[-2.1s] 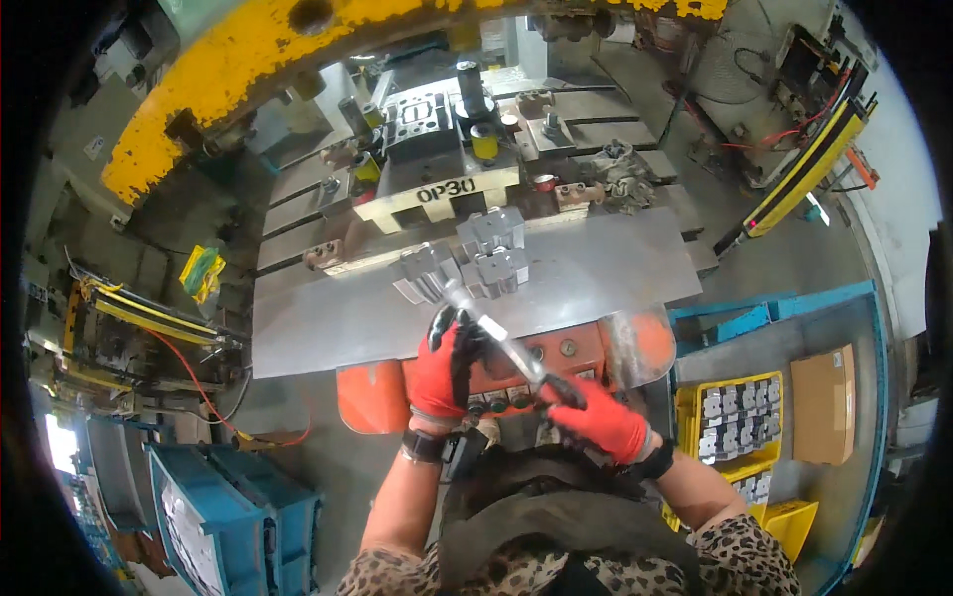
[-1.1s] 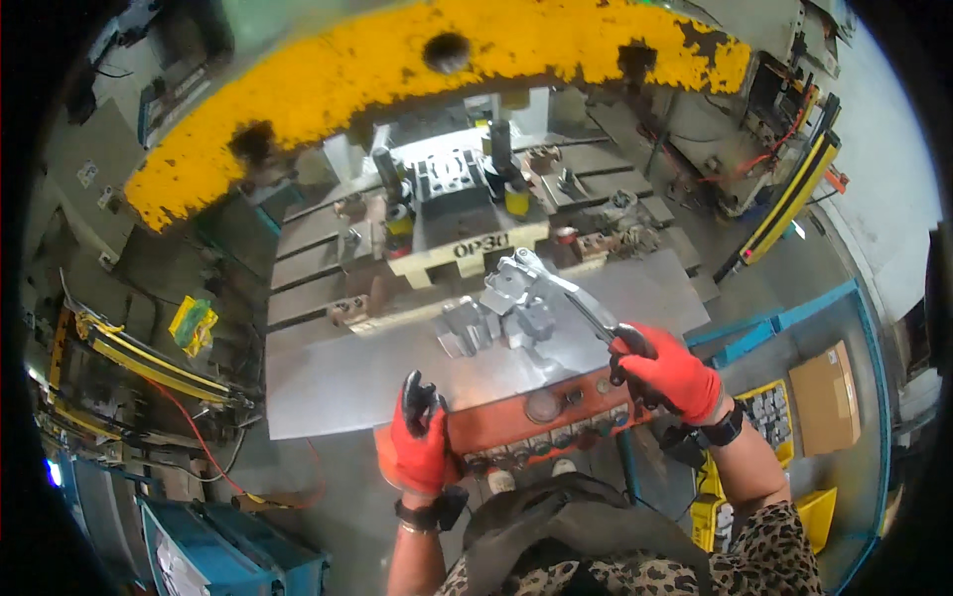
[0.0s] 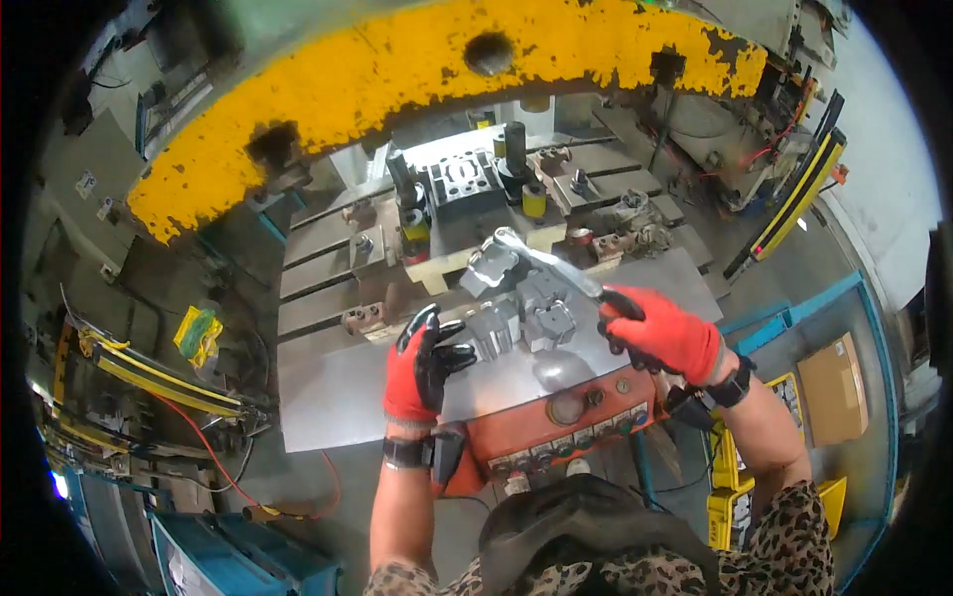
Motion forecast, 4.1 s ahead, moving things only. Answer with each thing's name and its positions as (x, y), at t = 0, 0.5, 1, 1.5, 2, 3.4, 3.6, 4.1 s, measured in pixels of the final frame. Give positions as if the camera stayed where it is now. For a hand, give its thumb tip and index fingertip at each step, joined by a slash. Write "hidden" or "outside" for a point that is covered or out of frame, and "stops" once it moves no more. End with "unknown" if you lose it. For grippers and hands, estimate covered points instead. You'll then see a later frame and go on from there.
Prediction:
long metal pickup tool: (561, 271) (497, 181) (499, 184) (493, 184) (504, 183) hidden hidden hidden
small stamped metal plate: (491, 264) (462, 170) (470, 165) (459, 169) (451, 170) (449, 175) hidden hidden
left hand: (417, 328)/(434, 310) (379, 382)/(387, 360) (368, 395)/(375, 375) (354, 415)/(359, 393) (362, 442)/(362, 419) (421, 452)/(421, 452) (420, 462)/(422, 464) (408, 472)/(405, 479)
right hand: (608, 328)/(602, 307) (503, 210)/(508, 213) (512, 226)/(516, 213) (534, 220)/(521, 186) (546, 217)/(533, 188) (677, 380)/(673, 369) stops

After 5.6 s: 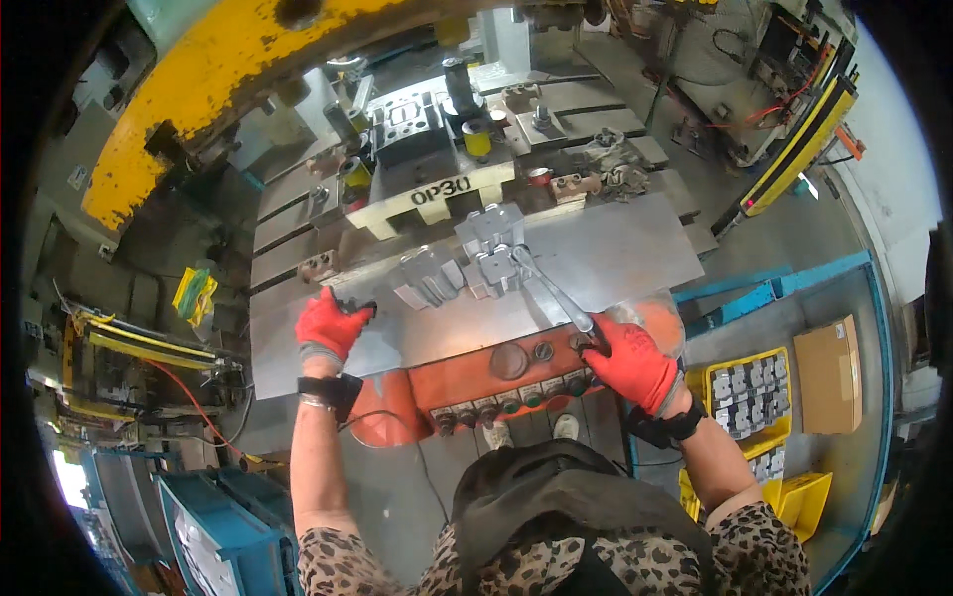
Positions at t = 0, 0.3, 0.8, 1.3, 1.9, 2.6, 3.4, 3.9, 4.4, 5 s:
long metal pickup tool: (560, 297) (569, 290) (450, 133) (432, 119) (537, 164) (665, 237) hidden hidden hidden (675, 361)
small stamped metal plate: (357, 310) (378, 324) (380, 326) (359, 326) (361, 329) (361, 329) (361, 329) (361, 329) (361, 329) hidden
small stamped metal plate: (497, 265) (492, 261) (404, 109) (394, 114) (399, 113) (399, 113) (399, 113) (399, 113) (399, 113) (421, 105)
left hand: (372, 309)/(337, 295) (388, 329)/(351, 312) (393, 329)/(354, 305) (373, 334)/(337, 307) (302, 375)/(283, 365) (348, 428)/(338, 420) (392, 412)/(377, 399) (393, 424)/(378, 404) (360, 194)/(332, 191) (423, 92)/(393, 102)
right hand: (585, 356)/(590, 315) (607, 357)/(607, 340) (458, 173)/(473, 173) (441, 156)/(458, 152) (560, 222)/(565, 187) (658, 306)/(673, 274) (647, 338)/(643, 328) (649, 334)/(643, 323) (659, 361)/(659, 352) (648, 422)/(662, 400)

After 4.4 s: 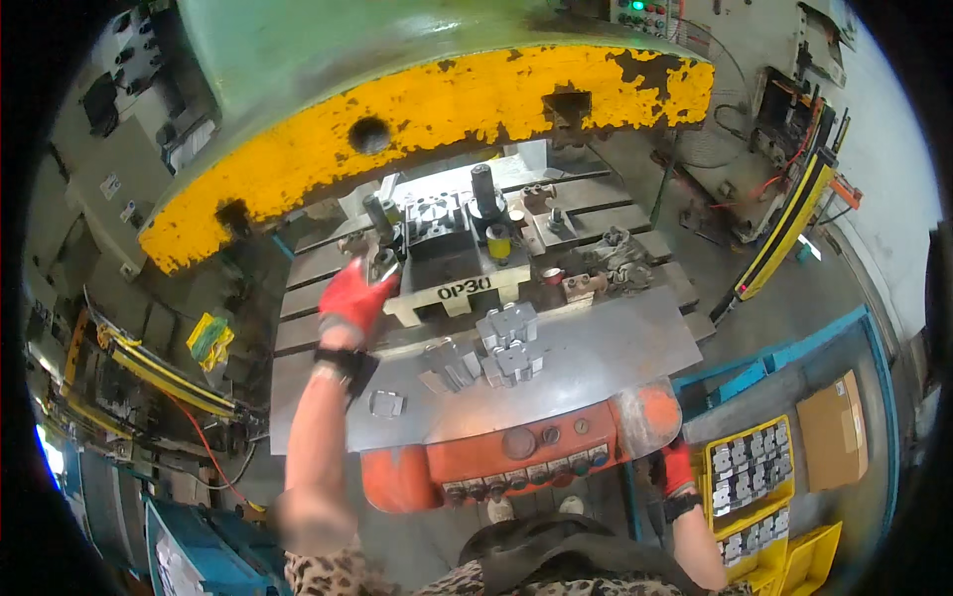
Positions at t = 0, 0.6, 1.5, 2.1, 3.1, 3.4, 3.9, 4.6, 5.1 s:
long metal pickup tool: hidden (669, 440) (576, 384) (467, 237) (447, 248) (457, 352) (491, 316) (543, 352) (554, 360)
small stamped metal plate: (432, 212) (447, 207) (392, 403) (380, 403) stops
small stamped metal plate: (517, 358) (517, 358) (513, 352) (428, 213) (410, 223) (392, 318) (482, 353) (467, 344) (450, 301)
left hand: (390, 286)/(363, 278) (449, 193)/(421, 199) (405, 411)/(373, 391) (369, 422)/(332, 394) (350, 380)/(324, 352) (384, 323)/(390, 303) (373, 321)/(382, 309) (468, 352)/(454, 314) (434, 319)/(437, 300)
right hand: (657, 442)/(657, 433) (644, 496)/(657, 476) (602, 448)/(608, 411) (464, 267)/(481, 267) (454, 293)/(468, 280) (490, 410)/(491, 369) (518, 372)/(523, 380) (560, 414)/(562, 395) (576, 432)/(580, 391)

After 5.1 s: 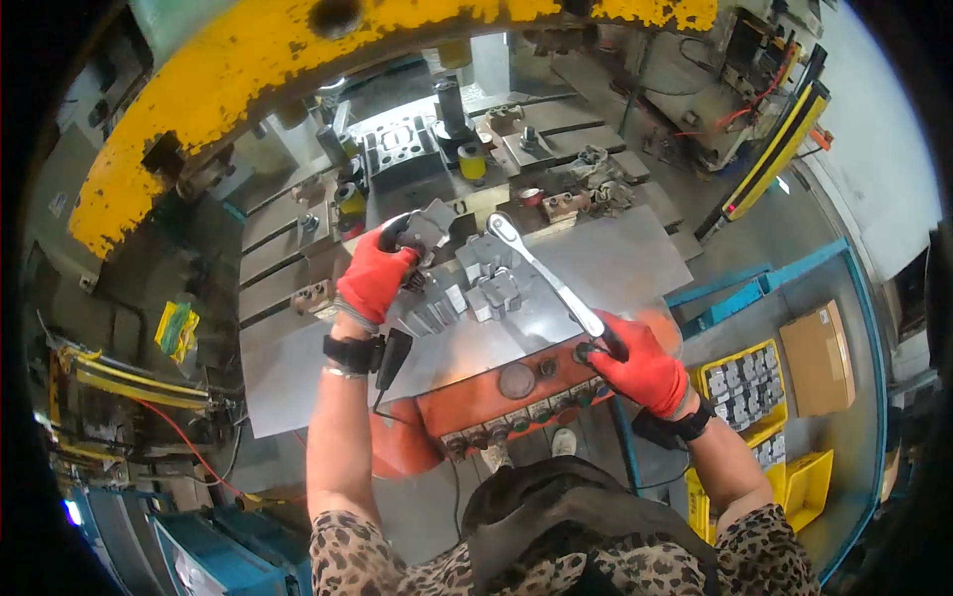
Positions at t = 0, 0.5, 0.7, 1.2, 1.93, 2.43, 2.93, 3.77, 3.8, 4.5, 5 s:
long metal pickup tool: (552, 282) (502, 318) (500, 268) (436, 148) (443, 151) hidden hidden hidden hidden (684, 371) (565, 316)
small stamped metal plate: (427, 226) (405, 307) (399, 258) (386, 141) (397, 139) (397, 139) (397, 139) (397, 139) (397, 139) (377, 172) (360, 202)
left hand: (409, 252)/(410, 230) (380, 293)/(390, 275) (343, 293)/(354, 280) (313, 385)/(309, 364) (310, 399)/(302, 380) (381, 451)/(367, 439) (387, 434)/(369, 424) (355, 431)/(341, 433) (339, 419)/(326, 422) (422, 122)/(394, 126) (371, 221)/(335, 208)
right hand: (586, 360)/(584, 315) (562, 376)/(553, 333) (547, 334)/(544, 310) (450, 172)/(466, 166) (482, 183)/(479, 173) (668, 371)/(669, 363) (639, 348)/(637, 341) (650, 347)/(645, 340) (648, 346)/(643, 341) (662, 429)/(674, 413) (584, 372)/(589, 342)

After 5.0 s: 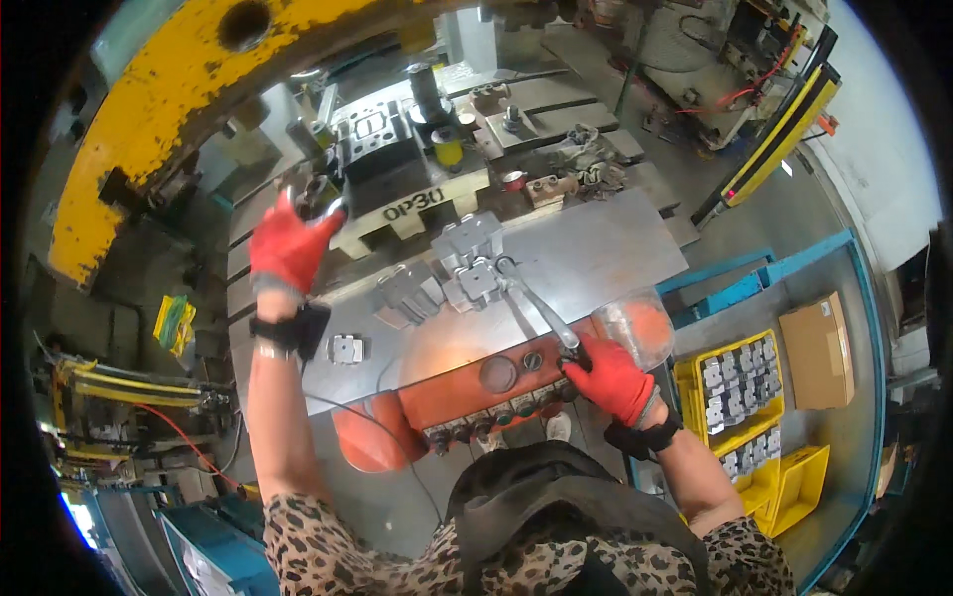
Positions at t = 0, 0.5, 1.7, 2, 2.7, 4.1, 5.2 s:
long metal pickup tool: (543, 310) (540, 277) (383, 131) (383, 146) (403, 124) (451, 406) (446, 420)
small stamped metal plate: (320, 203) (345, 354) (316, 379) stops
small stamped metal plate: (479, 279) (448, 243) (358, 120) (354, 127) (369, 119) (355, 131) (355, 131)
left hand: (336, 218)/(302, 206) (360, 351)/(326, 344) (341, 371)/(298, 351) (337, 376)/(297, 357) (325, 385)/(288, 366) (383, 403)/(345, 312) (356, 402)/(348, 333)
right hand: (564, 370)/(570, 337) (569, 350)/(573, 321) (384, 173)/(395, 177) (389, 195)/(402, 195) (409, 166)/(421, 159) (570, 439)/(527, 474) (543, 453)/(510, 495)

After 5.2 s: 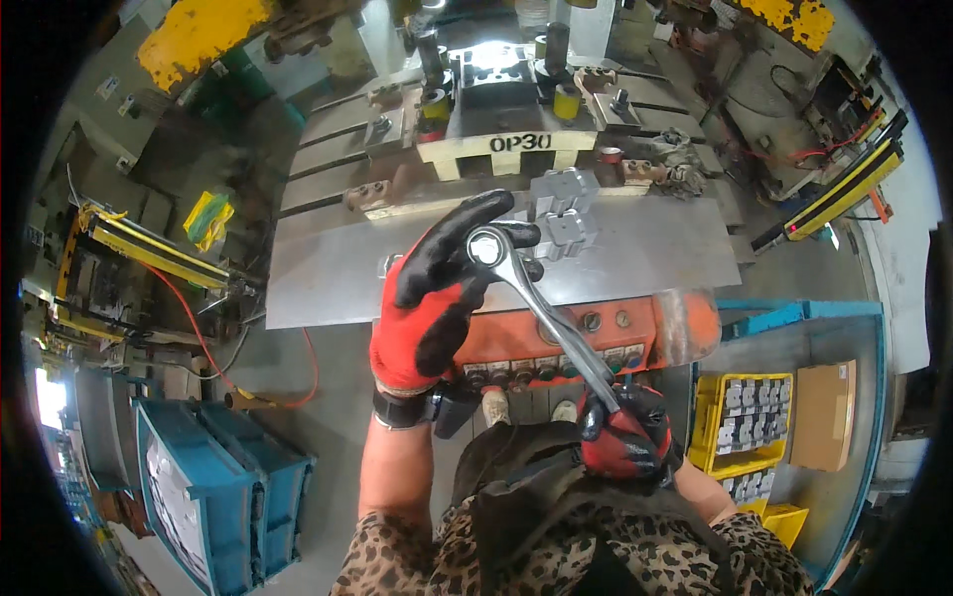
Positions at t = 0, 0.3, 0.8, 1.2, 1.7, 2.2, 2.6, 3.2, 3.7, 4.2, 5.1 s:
long metal pickup tool: (554, 323) (549, 328) (546, 331) (529, 349) (547, 345) (535, 343) (550, 328) (542, 332) (548, 331) (550, 335) (757, 328)
left hand: (473, 276)/(484, 208) (475, 275)/(482, 211) (483, 268)/(486, 210) (473, 279)/(476, 224) (499, 283)/(501, 219) (481, 263)/(483, 218) (496, 256)/(501, 213) (481, 237)/(498, 226) (482, 258)/(504, 231) (488, 259)/(510, 243) (329, 323)/(332, 320)
right hand: (624, 390)/(579, 429) (623, 396)/(580, 439) (609, 406)/(563, 437) (590, 432)/(552, 443) (602, 434)/(568, 439) (591, 432)/(553, 451) (609, 403)/(572, 438) (606, 400)/(567, 436) (609, 399)/(569, 434) (611, 403)/(571, 439) (732, 360)/(730, 358)

